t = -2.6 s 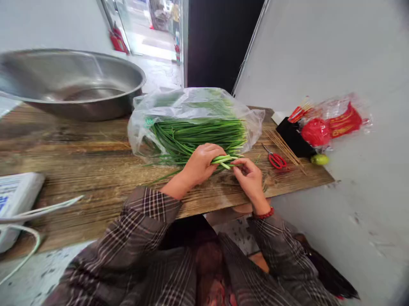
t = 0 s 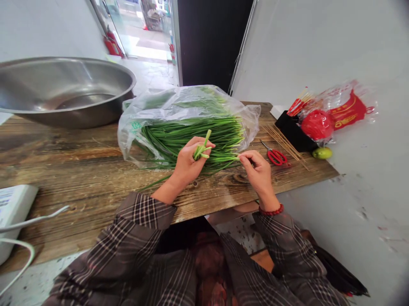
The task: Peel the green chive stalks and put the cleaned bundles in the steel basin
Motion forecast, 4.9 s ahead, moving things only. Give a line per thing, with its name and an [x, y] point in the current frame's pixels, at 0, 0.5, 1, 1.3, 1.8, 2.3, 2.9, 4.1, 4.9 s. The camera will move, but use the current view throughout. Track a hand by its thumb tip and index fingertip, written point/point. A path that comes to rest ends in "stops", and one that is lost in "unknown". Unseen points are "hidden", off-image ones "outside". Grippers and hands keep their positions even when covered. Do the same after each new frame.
first bundle of green chives: [193, 159] [201, 167] [203, 166] [203, 167] [202, 166] [194, 157] [194, 158] [200, 165] [201, 165]
left hand: [211, 149]/[214, 149] [216, 166]/[216, 169] [213, 167]/[215, 168] [215, 168]/[216, 168] [212, 166]/[216, 163] [212, 152]/[209, 155] [212, 153]/[213, 155] [217, 165]/[216, 169] [213, 164]/[218, 165]
right hand: [242, 157]/[238, 160] [223, 167]/[224, 159] [244, 159]/[239, 155] [227, 166]/[227, 168] [257, 154]/[251, 159] [222, 177]/[214, 175] [240, 161]/[238, 160] [228, 164]/[226, 160] [255, 152]/[245, 157]

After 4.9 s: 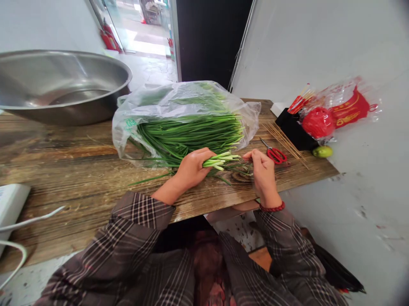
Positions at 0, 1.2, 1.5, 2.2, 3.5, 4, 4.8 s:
first bundle of green chives: [199, 164] [193, 159] [198, 163] [199, 164] [197, 162] [193, 158] [197, 163]
left hand: [212, 163]/[217, 164] [211, 153]/[212, 153] [217, 163]/[219, 163] [215, 164]/[211, 170] [214, 158]/[210, 164] [211, 153]/[211, 154] [218, 162]/[220, 162]
right hand: [255, 151]/[245, 156] [241, 155]/[240, 158] [235, 154]/[235, 160] [235, 160]/[232, 151] [258, 152]/[252, 157] [237, 159]/[236, 157] [238, 157]/[233, 158]

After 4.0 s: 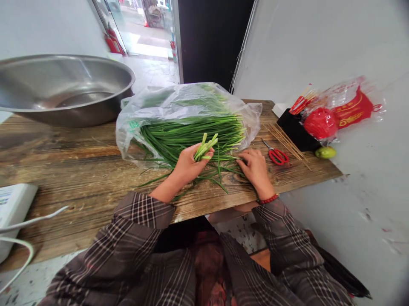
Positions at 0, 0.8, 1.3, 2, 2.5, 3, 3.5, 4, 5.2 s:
first bundle of green chives: [194, 158] [198, 163] [201, 165] [200, 163] [201, 162] [200, 160] [194, 158] [199, 162] [200, 163]
left hand: [212, 154]/[212, 154] [219, 163]/[221, 162] [217, 164]/[213, 168] [216, 161]/[214, 165] [217, 162]/[215, 164] [212, 159]/[212, 158] [210, 151]/[208, 157] [217, 162]/[218, 163] [215, 161]/[214, 165]
right hand: [238, 159]/[237, 158] [239, 157]/[233, 159] [225, 164]/[228, 147] [235, 160]/[232, 152] [227, 163]/[222, 162] [256, 152]/[248, 154] [237, 160]/[235, 160] [236, 155]/[231, 154] [231, 155]/[228, 159]

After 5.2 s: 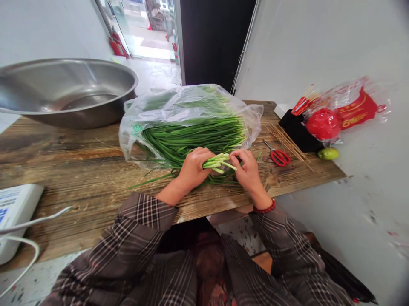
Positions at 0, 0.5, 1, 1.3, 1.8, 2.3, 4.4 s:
first bundle of green chives: [201, 165] [201, 163] [194, 162] [187, 162] [181, 165] [341, 23] outside
left hand: [217, 163]/[215, 166] [216, 161]/[215, 165] [216, 162]/[217, 160] [213, 159]/[212, 163] [209, 162]/[212, 159] [198, 152]/[199, 150] [70, 83]/[57, 59]
right hand: [232, 157]/[230, 160] [255, 145]/[250, 153] [227, 155]/[221, 152] [221, 157]/[217, 141] [200, 149]/[197, 139] unknown

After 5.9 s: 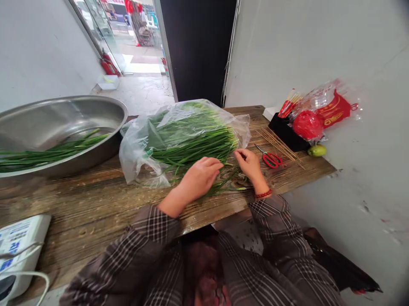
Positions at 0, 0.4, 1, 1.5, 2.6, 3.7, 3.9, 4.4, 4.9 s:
second bundle of green chives: hidden [206, 167] [200, 171] [197, 170] [198, 176] [208, 185] [202, 173] [186, 169] [200, 178]
left hand: [218, 172]/[224, 169] [204, 173]/[205, 173] [200, 169]/[204, 161] [205, 173]/[206, 179] [207, 174]/[208, 183] [211, 185]/[215, 187] [206, 176]/[209, 179] [195, 164]/[201, 166] [210, 177]/[207, 185]
right hand: [235, 152]/[232, 154] [229, 166]/[227, 164] [229, 167]/[226, 166] [206, 183]/[209, 160] [210, 176]/[207, 169] [219, 182]/[218, 185] [235, 166]/[231, 165] [229, 166]/[228, 165] [216, 175]/[215, 172]

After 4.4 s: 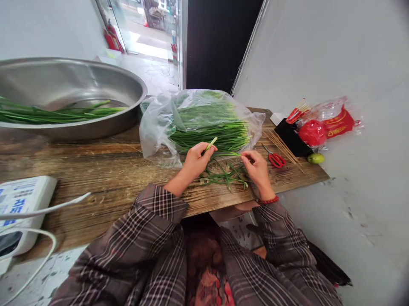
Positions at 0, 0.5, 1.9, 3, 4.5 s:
second bundle of green chives: [203, 152] [215, 163] [215, 165] [205, 152] [214, 162]
left hand: [214, 149]/[217, 152] [225, 164]/[220, 171] [224, 167]/[222, 171] [216, 151]/[218, 154] [222, 162]/[229, 158]
right hand: [241, 158]/[239, 157] [233, 162]/[229, 160] [230, 166]/[228, 168] [254, 150]/[251, 151] [237, 165]/[236, 166]

